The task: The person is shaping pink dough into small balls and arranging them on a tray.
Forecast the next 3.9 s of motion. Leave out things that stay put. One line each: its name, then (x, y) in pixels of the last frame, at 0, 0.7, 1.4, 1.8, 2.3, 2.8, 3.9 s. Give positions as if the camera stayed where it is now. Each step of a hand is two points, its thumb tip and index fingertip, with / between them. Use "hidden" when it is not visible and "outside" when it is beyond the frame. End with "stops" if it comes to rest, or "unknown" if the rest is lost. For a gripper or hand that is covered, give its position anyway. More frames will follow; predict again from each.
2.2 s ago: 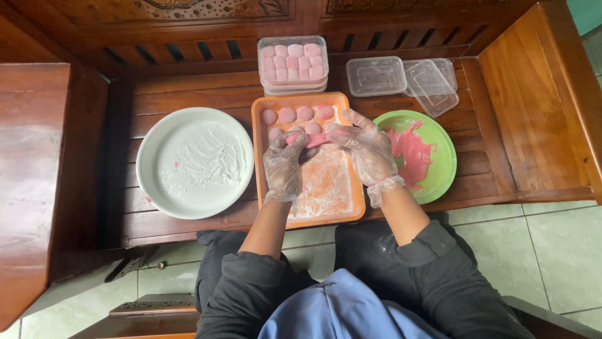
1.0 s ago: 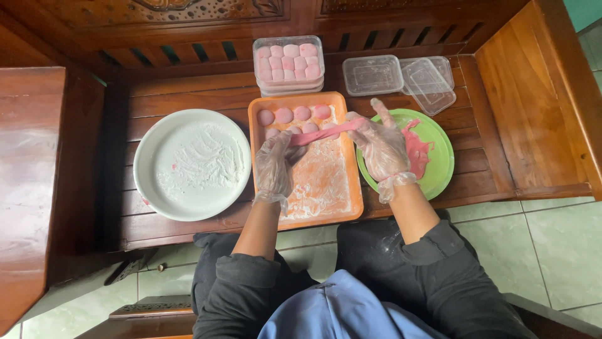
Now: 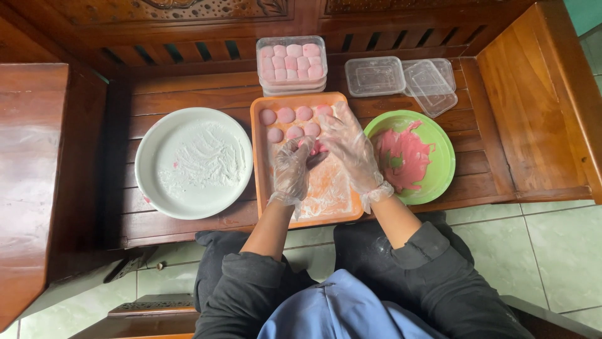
pink dough piece: (318, 148) (325, 141) (324, 131) (327, 127) (317, 138) stops
left hand: (315, 136)/(312, 140) (317, 141)/(314, 138) (292, 130)/(290, 134) (288, 125)/(287, 126) (304, 136)/(307, 134) (321, 137)/(311, 121) (316, 137)/(314, 137)
right hand: (356, 129)/(342, 102) (336, 136)/(348, 112) (362, 125)/(367, 107) (362, 126)/(366, 103) (321, 139)/(325, 127) (314, 152)/(322, 118) (333, 136)/(341, 117)

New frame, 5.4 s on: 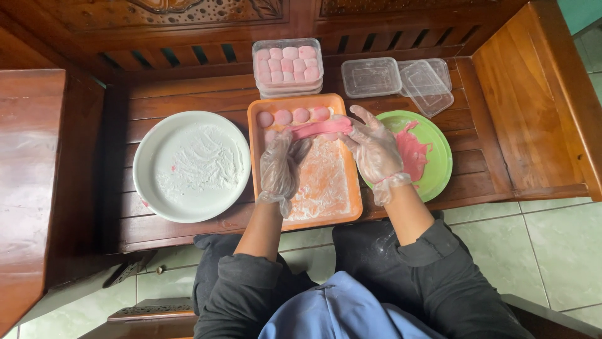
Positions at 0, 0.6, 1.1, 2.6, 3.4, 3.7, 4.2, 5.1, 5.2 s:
pink dough piece: (321, 128) (315, 142) (314, 142) (319, 135) (323, 142) (321, 147) (325, 141) (319, 137) (320, 137)
left hand: (288, 127)/(282, 131) (317, 141)/(315, 135) (315, 140)/(310, 136) (277, 130)/(282, 133) (313, 136)/(316, 140) (325, 141)/(318, 141) (319, 145)/(312, 129) (292, 131)/(295, 133) (289, 132)/(290, 136)
right hand: (350, 132)/(354, 109) (308, 147)/(320, 121) (326, 130)/(329, 106) (360, 124)/(361, 109) (321, 150)/(336, 114) (301, 155)/(312, 117) (318, 147)/(331, 115) (344, 132)/(350, 109) (345, 128)/(348, 108)

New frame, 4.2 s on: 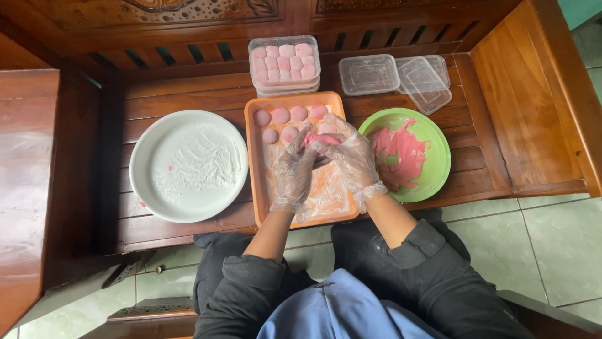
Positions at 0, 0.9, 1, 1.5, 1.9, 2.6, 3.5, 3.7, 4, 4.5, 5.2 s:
pink dough piece: (323, 139) (316, 135) (318, 135) (315, 130) (315, 135) (319, 139) (320, 134) (322, 134) (323, 133) (318, 133) (321, 142)
left hand: (317, 143)/(310, 128) (289, 130)/(292, 131) (286, 131)/(288, 135) (273, 124)/(273, 131) (300, 126)/(297, 130) (316, 139)/(311, 132) (299, 134)/(297, 132) (294, 133)/(294, 131) (285, 131)/(287, 132) (271, 126)/(277, 129) (324, 144)/(313, 138)
right hand: (315, 145)/(329, 113) (341, 130)/(347, 106) (343, 126)/(345, 106) (350, 137)/(349, 111) (331, 136)/(332, 118) (312, 151)/(323, 119) (346, 131)/(350, 111) (353, 130)/(355, 110) (360, 127)/(356, 111) (358, 139)/(356, 114) (300, 139)/(318, 110)

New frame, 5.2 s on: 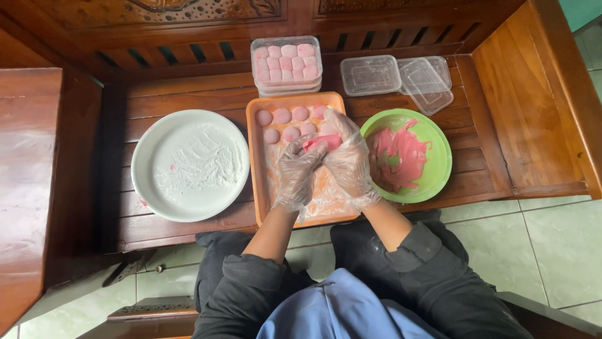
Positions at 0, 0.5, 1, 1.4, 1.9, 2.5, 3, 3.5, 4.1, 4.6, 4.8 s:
pink dough piece: (323, 142) (321, 139) (318, 138) (315, 134) (317, 127) (315, 129) (313, 133) (312, 132) (304, 135) (318, 141) (315, 145)
left hand: (325, 144)/(314, 139) (317, 140)/(308, 138) (299, 130)/(297, 130) (282, 120)/(285, 129) (263, 113)/(270, 108) (275, 119)/(301, 113) (313, 132)/(307, 125) (288, 132)/(286, 117) (318, 132)/(307, 115) (317, 141)/(309, 119) (313, 141)/(303, 114)
right hand: (301, 139)/(319, 111) (317, 141)/(329, 117) (330, 136)/(341, 111) (344, 128)/(349, 107) (361, 113)/(356, 105) (340, 125)/(340, 115) (313, 135)/(316, 119) (318, 127)/(315, 118) (304, 146)/(305, 119) (323, 158)/(327, 112) (312, 169)/(313, 119)

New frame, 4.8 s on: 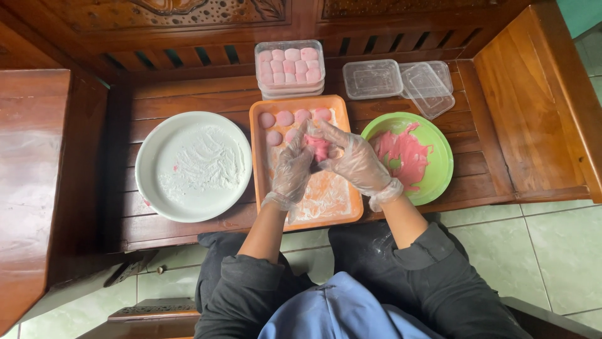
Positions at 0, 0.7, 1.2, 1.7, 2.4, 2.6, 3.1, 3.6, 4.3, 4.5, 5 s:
pink dough piece: (317, 146) (334, 135) (319, 140) (323, 155) (311, 156) (315, 156) (322, 157) (328, 160) (327, 160) (330, 162) (324, 153)
left hand: (315, 142)/(305, 116) (310, 138)/(307, 129) (330, 149)/(313, 126) (337, 153)/(331, 148) (330, 158)/(322, 155) (328, 156)/(322, 153) (333, 160)/(327, 157) (331, 154)/(326, 155) (334, 160)/(333, 162) (341, 165)/(340, 166) (325, 146)/(326, 150)
right hand: (314, 170)/(315, 120) (340, 133)/(347, 117) (321, 145)/(321, 137) (324, 146)/(334, 139) (315, 171)/(313, 138) (319, 166)/(321, 146) (326, 157)/(328, 151) (338, 158)/(334, 149) (333, 155)/(337, 152) (336, 152)/(336, 154) (371, 135)/(366, 130)

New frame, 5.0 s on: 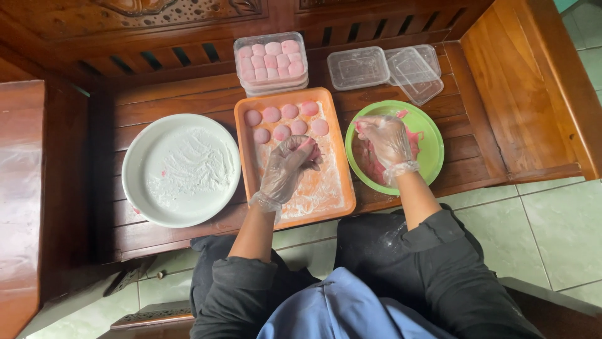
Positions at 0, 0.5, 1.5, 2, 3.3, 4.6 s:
pink dough piece: (311, 150) (301, 152) (304, 154) hidden hidden (340, 200)
left hand: (312, 143)/(313, 147) (300, 141)/(293, 150) (301, 145)/(291, 123) (296, 157)/(280, 131) (195, 150)/(207, 139) (213, 136)/(234, 125)
right hand: (360, 128)/(354, 122) (363, 149)/(358, 145) (337, 136)/(334, 123) (278, 159)/(273, 134) (295, 165)/(287, 152) (332, 196)/(339, 194)

